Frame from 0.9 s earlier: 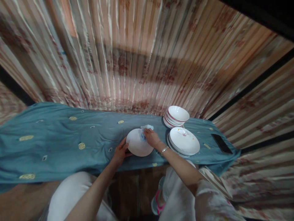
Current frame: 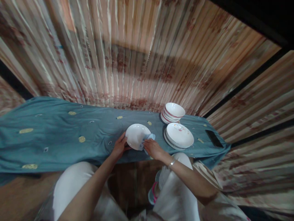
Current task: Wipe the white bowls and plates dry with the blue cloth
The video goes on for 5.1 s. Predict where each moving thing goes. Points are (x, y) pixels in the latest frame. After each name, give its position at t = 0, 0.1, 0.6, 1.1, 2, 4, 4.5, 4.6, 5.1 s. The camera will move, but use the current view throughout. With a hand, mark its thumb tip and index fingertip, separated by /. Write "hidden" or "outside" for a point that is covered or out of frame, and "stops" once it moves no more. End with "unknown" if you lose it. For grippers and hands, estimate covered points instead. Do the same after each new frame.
light blue cloth: (147, 140) (145, 141) (131, 138) (131, 129) (147, 129) (127, 135) (140, 141) stops
left hand: (128, 137)/(127, 131) (128, 136)/(126, 131) (126, 134)/(129, 132) (129, 137)/(128, 132) (130, 138)/(127, 132) (124, 133)/(128, 133) (128, 134)/(127, 132) (128, 135)/(124, 133) (135, 141)/(137, 137)
right hand: (145, 146)/(143, 148) (141, 148)/(139, 147) (129, 144)/(125, 139) (130, 134)/(125, 128) (145, 132)/(143, 127) (126, 135)/(126, 134) (139, 150)/(135, 146) (140, 150)/(136, 147) (147, 144)/(143, 144)

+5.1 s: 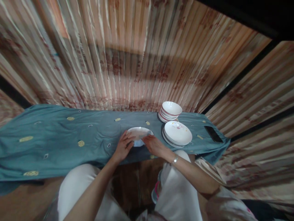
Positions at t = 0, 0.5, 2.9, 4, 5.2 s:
white shallow bowl: (139, 134) (139, 133) hidden (133, 132) (130, 133)
light blue cloth: (141, 141) (144, 125) (130, 123) (144, 125) (128, 125)
left hand: (134, 142)/(135, 138) (135, 136)/(135, 136) unknown
right hand: (145, 144)/(142, 144) (148, 126)/(144, 124) (120, 125)/(122, 120) (146, 119)/(141, 123) (122, 124)/(125, 113)

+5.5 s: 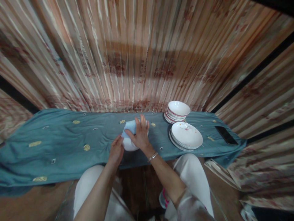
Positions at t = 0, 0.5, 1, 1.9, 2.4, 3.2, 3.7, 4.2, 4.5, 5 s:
light blue cloth: (132, 127) (129, 127) (135, 127) (137, 124) (129, 128) (142, 131) (138, 127) (130, 128) (130, 129) (135, 125)
right hand: (126, 130)/(134, 117) (123, 140)/(121, 129) (133, 131)/(137, 120) (132, 132)/(135, 121) (125, 141)/(123, 130) (142, 132)/(146, 126) (138, 128)/(142, 119) (124, 145)/(124, 133) (125, 142)/(124, 130) (135, 130)/(136, 120)

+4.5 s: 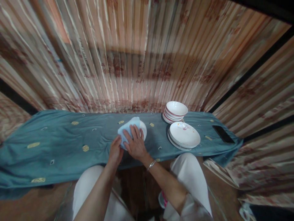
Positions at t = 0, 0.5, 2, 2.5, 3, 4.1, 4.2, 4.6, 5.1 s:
light blue cloth: (129, 129) (134, 125) (145, 124) (137, 127) (127, 133) (136, 130) (134, 131) (127, 133) (128, 130)
right hand: (124, 142)/(123, 131) (133, 130)/(135, 120) (144, 124)/(143, 119) (136, 131)/(136, 122) (124, 141)/(123, 129) (134, 135)/(141, 123) (132, 135)/(138, 123) (122, 140)/(124, 127) (125, 137)/(126, 125)

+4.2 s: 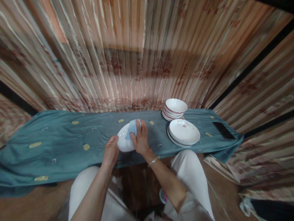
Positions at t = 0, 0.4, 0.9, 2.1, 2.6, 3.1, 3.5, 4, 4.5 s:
white shallow bowl: (130, 137) (131, 137) (131, 137) (131, 135) (135, 131) (135, 130) (133, 131) (131, 132) (129, 132)
light blue cloth: (133, 129) (126, 131) (127, 129) (141, 135) (144, 127) (143, 125) (140, 126) (129, 124) (123, 131)
left hand: (120, 136)/(119, 138) (120, 136)/(118, 137) (119, 136)/(118, 137) (118, 134)/(120, 135) (122, 135)/(122, 135) (122, 134)/(122, 134) (122, 132)/(122, 132) (122, 134)/(122, 133) (118, 134)/(119, 135)
right hand: (132, 133)/(137, 121) (122, 139)/(123, 126) (124, 135)/(125, 124) (140, 132)/(142, 126) (142, 128)/(144, 120) (141, 129)/(141, 118) (139, 129)/(137, 117) (134, 131)/(127, 121) (122, 138)/(119, 127)

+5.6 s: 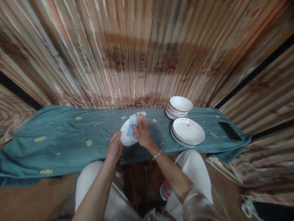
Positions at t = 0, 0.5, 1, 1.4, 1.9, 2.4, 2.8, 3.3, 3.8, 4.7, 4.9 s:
light blue cloth: (135, 123) (125, 127) (132, 126) (133, 131) (125, 126) (132, 127) (133, 131) (146, 129) (125, 121) (139, 125) (139, 129)
left hand: (122, 131)/(122, 133) (123, 133)/(122, 130) (119, 130)/(120, 130) (115, 131)/(119, 128) (116, 131)/(118, 130) (116, 131)/(120, 127) (115, 130)/(120, 127) (116, 129)/(119, 129) (118, 130)/(119, 130) (116, 131)/(119, 128) (116, 132)/(120, 128)
right hand: (133, 126)/(135, 115) (122, 138)/(119, 126) (133, 127)/(135, 117) (131, 137)/(136, 127) (122, 143)/(123, 130) (129, 136)/(132, 125) (131, 143)/(131, 134) (149, 124)/(147, 123) (120, 132)/(116, 125) (136, 129)/(140, 122) (132, 136)/(138, 127)

